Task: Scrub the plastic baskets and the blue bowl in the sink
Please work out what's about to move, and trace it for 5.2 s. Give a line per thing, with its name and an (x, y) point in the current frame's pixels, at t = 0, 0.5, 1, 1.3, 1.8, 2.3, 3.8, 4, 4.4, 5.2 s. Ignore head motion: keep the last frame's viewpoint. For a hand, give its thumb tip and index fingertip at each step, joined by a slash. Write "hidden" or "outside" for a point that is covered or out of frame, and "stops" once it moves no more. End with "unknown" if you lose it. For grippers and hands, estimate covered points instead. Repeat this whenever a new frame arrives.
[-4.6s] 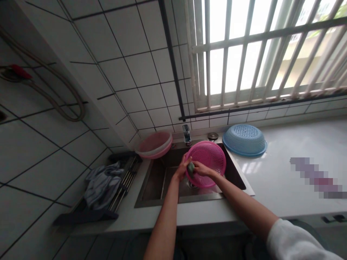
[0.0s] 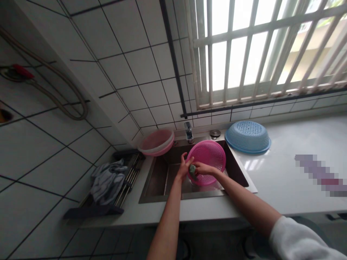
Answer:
green scrubbing sponge: (192, 170) (193, 170) (193, 167) (196, 156) (198, 154) (198, 154) (193, 169) (194, 164) (194, 162) (195, 159)
left hand: (194, 157)/(188, 152) (193, 156)/(192, 155) (195, 157)/(192, 155) (194, 157)/(195, 154) (195, 158)/(195, 155) (196, 159)/(196, 152) (194, 158)/(190, 154) (195, 158)/(194, 153) (196, 159)/(191, 154) (193, 156)/(195, 153)
right hand: (193, 171)/(191, 170) (194, 171)/(192, 171) (194, 167)/(192, 167) (196, 157)/(195, 158) (198, 159)/(196, 158) (199, 157)/(197, 157) (195, 170)/(193, 170) (196, 164)/(194, 164) unknown

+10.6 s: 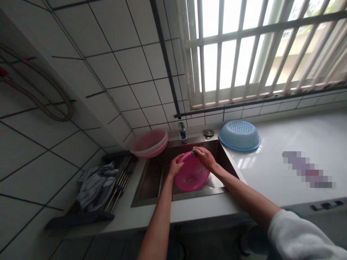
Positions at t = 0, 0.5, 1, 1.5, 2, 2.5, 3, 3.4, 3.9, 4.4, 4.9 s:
left hand: (184, 163)/(185, 154) (183, 162)/(183, 152) (177, 155)/(179, 152) (176, 155)/(176, 153) (176, 156)/(176, 154) (176, 157)/(176, 155) (175, 156)/(175, 155) (181, 157)/(183, 155) (185, 159)/(185, 152) (182, 157)/(184, 156) (181, 157)/(182, 155)

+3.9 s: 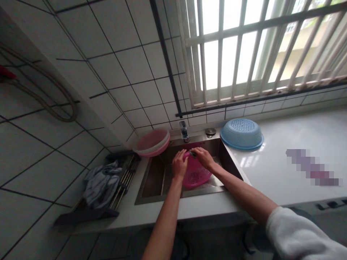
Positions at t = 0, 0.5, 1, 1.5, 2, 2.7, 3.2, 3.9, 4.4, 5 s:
green scrubbing sponge: (193, 153) (192, 153) (194, 152) (199, 150) (200, 150) (190, 156) (198, 149) (190, 154) (199, 151) (193, 152)
left hand: (187, 157)/(187, 150) (184, 156)/(186, 154) (182, 156)/(184, 154) (180, 156)/(181, 154) (178, 156)/(178, 154) (185, 157)/(187, 156) (180, 156)/(181, 154) (184, 157)/(186, 155) (184, 159)/(182, 150) (181, 156)/(183, 153)
right hand: (196, 155)/(190, 153) (195, 155)/(189, 152) (196, 153)/(192, 150) (200, 152)/(195, 148) (201, 150)/(197, 147) (194, 156)/(187, 154) (199, 152)/(195, 148) (193, 156)/(188, 153) (201, 151)/(196, 148) (195, 154)/(190, 150)

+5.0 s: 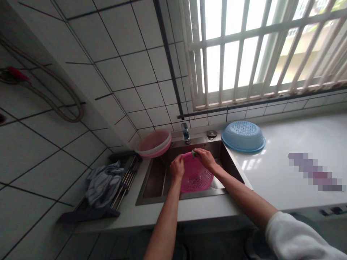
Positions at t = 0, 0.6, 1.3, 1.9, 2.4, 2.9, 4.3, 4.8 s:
green scrubbing sponge: (194, 153) (198, 151) (201, 151) (198, 151) (193, 155) (196, 153) (198, 152) (198, 151)
right hand: (196, 155)/(192, 152) (199, 153)/(195, 149) (201, 151)/(198, 148) (199, 153)/(196, 149) (195, 157)/(190, 154) (198, 156)/(193, 152) (200, 153)/(196, 150) (199, 153)/(195, 149)

